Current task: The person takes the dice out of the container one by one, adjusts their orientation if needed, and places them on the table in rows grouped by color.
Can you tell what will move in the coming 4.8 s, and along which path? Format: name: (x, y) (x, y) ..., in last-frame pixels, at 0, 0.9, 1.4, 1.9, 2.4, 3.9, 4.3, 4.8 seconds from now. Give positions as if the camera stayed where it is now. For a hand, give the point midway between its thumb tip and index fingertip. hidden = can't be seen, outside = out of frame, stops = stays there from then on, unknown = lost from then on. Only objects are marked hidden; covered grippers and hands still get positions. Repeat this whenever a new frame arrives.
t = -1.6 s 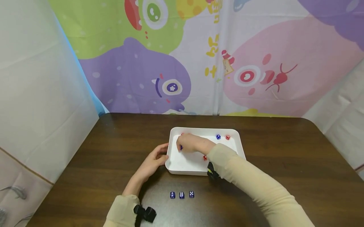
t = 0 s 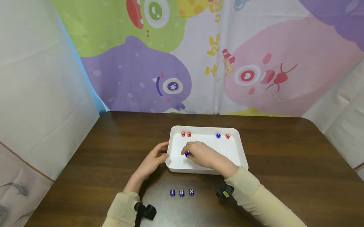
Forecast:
blue die: (187, 154) (193, 164) (197, 174) (199, 185) (200, 189) stops
right hand: (183, 153) (189, 162) (194, 172) (196, 183) (197, 187) (207, 168) (215, 154) (217, 142)

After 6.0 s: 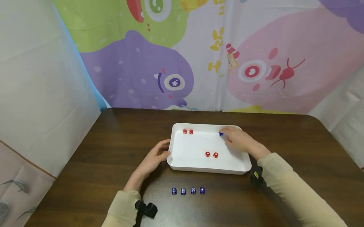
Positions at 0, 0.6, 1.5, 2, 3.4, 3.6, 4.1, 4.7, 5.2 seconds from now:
blue die: (221, 134) (224, 138) (228, 140) (227, 146) (218, 168) (216, 171) (212, 180) (211, 188) (211, 189)
right hand: (218, 134) (219, 138) (222, 141) (221, 145) (211, 167) (210, 170) (206, 178) (206, 185) (205, 188)

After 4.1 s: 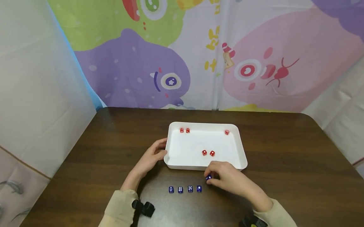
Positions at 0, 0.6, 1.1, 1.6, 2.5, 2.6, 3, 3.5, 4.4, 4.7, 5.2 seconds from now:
blue die: (208, 178) (208, 186) stops
right hand: (203, 176) (203, 184) (202, 186) (202, 185) (202, 166) (202, 162) (204, 149) (207, 150) (208, 153) stops

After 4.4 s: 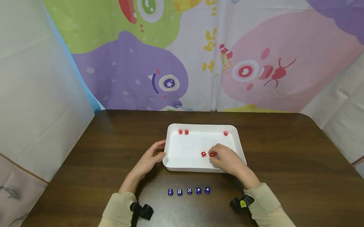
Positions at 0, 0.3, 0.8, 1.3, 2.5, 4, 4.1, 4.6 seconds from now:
red die: (212, 154) (214, 156) (215, 157) (215, 157) (204, 159) (176, 197) (174, 200) (169, 208)
right hand: (207, 154) (208, 155) (208, 156) (208, 156) (197, 157) (173, 194) (170, 198) (167, 206)

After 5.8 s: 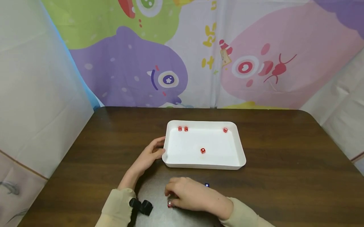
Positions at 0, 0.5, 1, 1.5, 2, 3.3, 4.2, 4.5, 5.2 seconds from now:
red die: (202, 151) (202, 151) (202, 151) (204, 151) (204, 155) (192, 164) (180, 194) (178, 199) (179, 201)
right hand: (169, 194) (194, 153) (198, 148) (199, 151) (200, 153) (186, 163) (176, 190) (176, 196) (177, 198)

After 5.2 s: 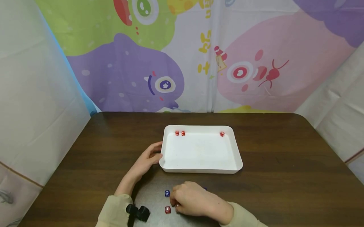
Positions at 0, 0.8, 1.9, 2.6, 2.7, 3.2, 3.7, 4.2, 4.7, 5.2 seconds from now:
red die: (222, 134) (222, 134) hidden hidden hidden hidden hidden (216, 146) (210, 152) (202, 160)
right hand: (175, 203) (183, 178) (209, 143) (215, 136) (215, 135) (214, 137) (214, 143) (212, 146) (204, 151) (197, 159)

